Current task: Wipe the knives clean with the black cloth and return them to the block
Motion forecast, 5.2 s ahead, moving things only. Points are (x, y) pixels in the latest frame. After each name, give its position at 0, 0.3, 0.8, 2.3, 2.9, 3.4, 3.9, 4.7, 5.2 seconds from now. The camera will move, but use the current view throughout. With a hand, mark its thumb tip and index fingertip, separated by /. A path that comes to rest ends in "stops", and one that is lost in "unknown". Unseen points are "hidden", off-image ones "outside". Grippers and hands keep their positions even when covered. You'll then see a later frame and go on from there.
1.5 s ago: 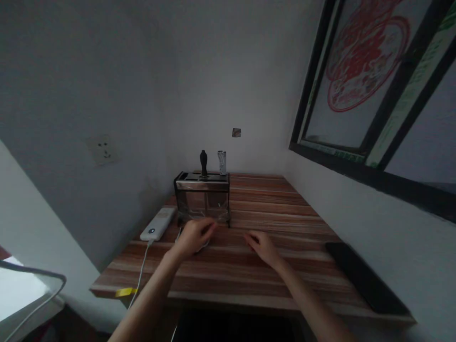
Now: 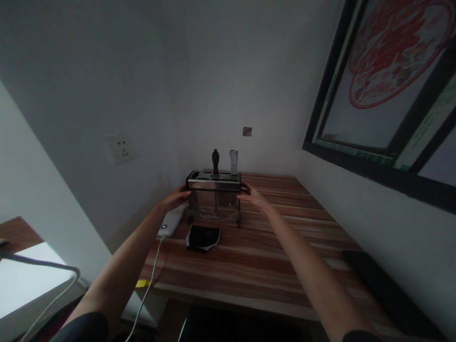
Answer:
metal knife block with black frame: (214, 198) (220, 197) (247, 200) (261, 207) stops
black cloth with white edge: (203, 237) (203, 237) (203, 237) (203, 237) (203, 237) (203, 237) (200, 238) (243, 261) (271, 266)
honing steel with black handle: (215, 173) (222, 171) (248, 172) (264, 181) stops
left hand: (192, 193)/(195, 185) (197, 191)/(200, 181) (221, 194)/(224, 180) (234, 204)/(235, 188) (230, 205)/(230, 186) (197, 229)/(200, 224) (194, 233)/(198, 227) (229, 247)/(231, 243) (252, 254)/(255, 249)
right hand: (237, 197)/(236, 183) (242, 196)/(241, 183) (272, 198)/(271, 182) (288, 211)/(285, 194) (293, 211)/(294, 195) (231, 244)/(228, 241) (216, 228)/(212, 228) (254, 247)/(255, 244) (280, 254)/(279, 248)

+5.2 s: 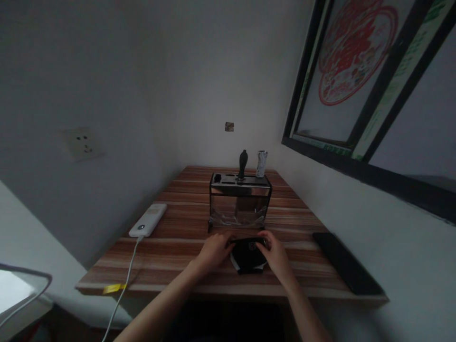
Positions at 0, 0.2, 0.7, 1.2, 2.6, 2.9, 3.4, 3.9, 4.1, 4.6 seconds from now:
honing steel with black handle: (242, 175) (242, 175) (242, 175) hidden (243, 165) (245, 147) (243, 131) (235, 112) (229, 113) (238, 186)
left hand: (233, 246)/(235, 240) (231, 245)/(234, 241) (240, 205)/(244, 205) (244, 172)/(248, 179) (245, 162)/(246, 162) (244, 133)/(241, 141) (241, 106)/(237, 115) (229, 91)/(226, 94) (215, 96)/(213, 95) (208, 190)/(202, 191)
right hand: (258, 243)/(258, 237) (259, 245)/(257, 237) (260, 247)/(255, 241) (259, 241)/(255, 243) (258, 245)/(254, 246) stops

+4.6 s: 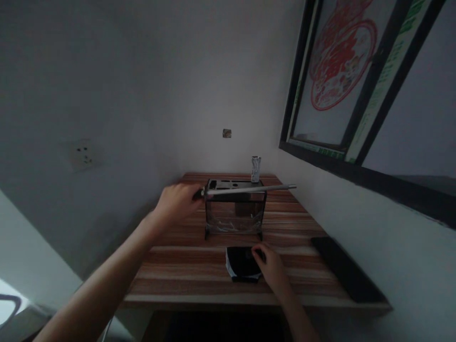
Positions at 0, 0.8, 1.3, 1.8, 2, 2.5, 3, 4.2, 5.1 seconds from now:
black cloth with white edge: (243, 263) (246, 264) (246, 268) (231, 272) (231, 274) (231, 276) (223, 276) (229, 281) (254, 234)
honing steel with black handle: (232, 191) (233, 268) (236, 263) (235, 260) (232, 258) (231, 256) (233, 258) (239, 262) (244, 272)
left hand: (202, 196)/(197, 197) (224, 308)/(222, 313) (227, 318)/(231, 317) (232, 307)/(234, 297) (231, 306)/(230, 295) (230, 303)/(230, 297) (231, 308)/(231, 295) (230, 315)/(233, 309) (225, 322)/(226, 313)
right hand: (255, 251)/(251, 253) (255, 256)/(259, 245) (252, 262)/(255, 262) (240, 266)/(239, 259) (242, 266)/(238, 263) (246, 272)/(237, 267) (226, 283)/(226, 264) (223, 281)/(225, 272) (251, 234)/(252, 231)

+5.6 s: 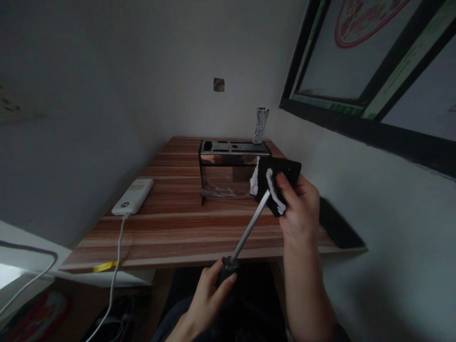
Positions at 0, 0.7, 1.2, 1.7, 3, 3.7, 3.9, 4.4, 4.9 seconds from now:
black cloth with white edge: (275, 183) (239, 202) (234, 213) (242, 213) (284, 169) (253, 185) (244, 200) (238, 214) (238, 215)
honing steel with black handle: (250, 228) (243, 191) (241, 197) (249, 199) (255, 203) (242, 206) (243, 197) (245, 200) (246, 202)
left hand: (233, 274)/(234, 268) (235, 232)/(234, 236) (234, 232)/(234, 235) (238, 234)/(242, 233) (239, 238)/(241, 234) (237, 233)/(237, 238) (237, 232)/(235, 236) (235, 234)/(238, 232) (235, 235)/(239, 234)
right hand: (277, 174)/(274, 180) (233, 200)/(234, 198) (227, 216)/(231, 206) (236, 212)/(239, 204) (284, 157)/(280, 163) (248, 183)/(249, 185) (237, 200)/(238, 194) (231, 218)/(234, 207) (232, 218)/(234, 210)

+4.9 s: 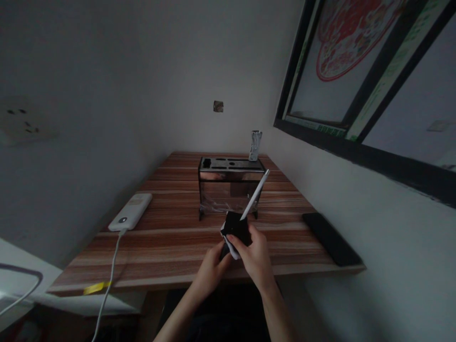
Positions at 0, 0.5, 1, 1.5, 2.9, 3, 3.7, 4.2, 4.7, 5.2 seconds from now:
black cloth with white edge: (235, 231) (246, 216) (265, 189) (272, 180) (233, 228) (234, 228) (249, 207) (269, 183) (272, 178) (245, 201)
right hand: (229, 234)/(231, 226) (239, 216)/(241, 214) (259, 186)/(260, 187) (271, 172)/(269, 174) (226, 232)/(230, 221) (227, 232)/(230, 222) (241, 207)/(243, 201) (262, 180)/(263, 179) (268, 173)/(267, 175) (238, 201)/(240, 199)

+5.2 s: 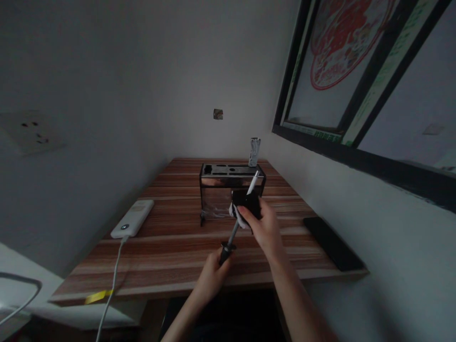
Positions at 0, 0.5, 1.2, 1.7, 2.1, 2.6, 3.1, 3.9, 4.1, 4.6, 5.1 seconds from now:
black cloth with white edge: (245, 206) (235, 233) (241, 233) (260, 209) (275, 189) (279, 189) (253, 209) (237, 235) (237, 235) (250, 217) (269, 189)
honing steel with black handle: (238, 223) (240, 220) (245, 222) (247, 228) (250, 224) (254, 222) (244, 226) (244, 222) stops
right hand: (239, 207)/(240, 204) (227, 238)/(231, 226) (234, 234)/(237, 225) (252, 208)/(255, 204) (270, 186)/(270, 188) (277, 183)/(275, 185) (248, 208)/(249, 208) (230, 239)/(235, 225) (231, 238)/(235, 224) (243, 216)/(245, 209) (262, 187)/(263, 185)

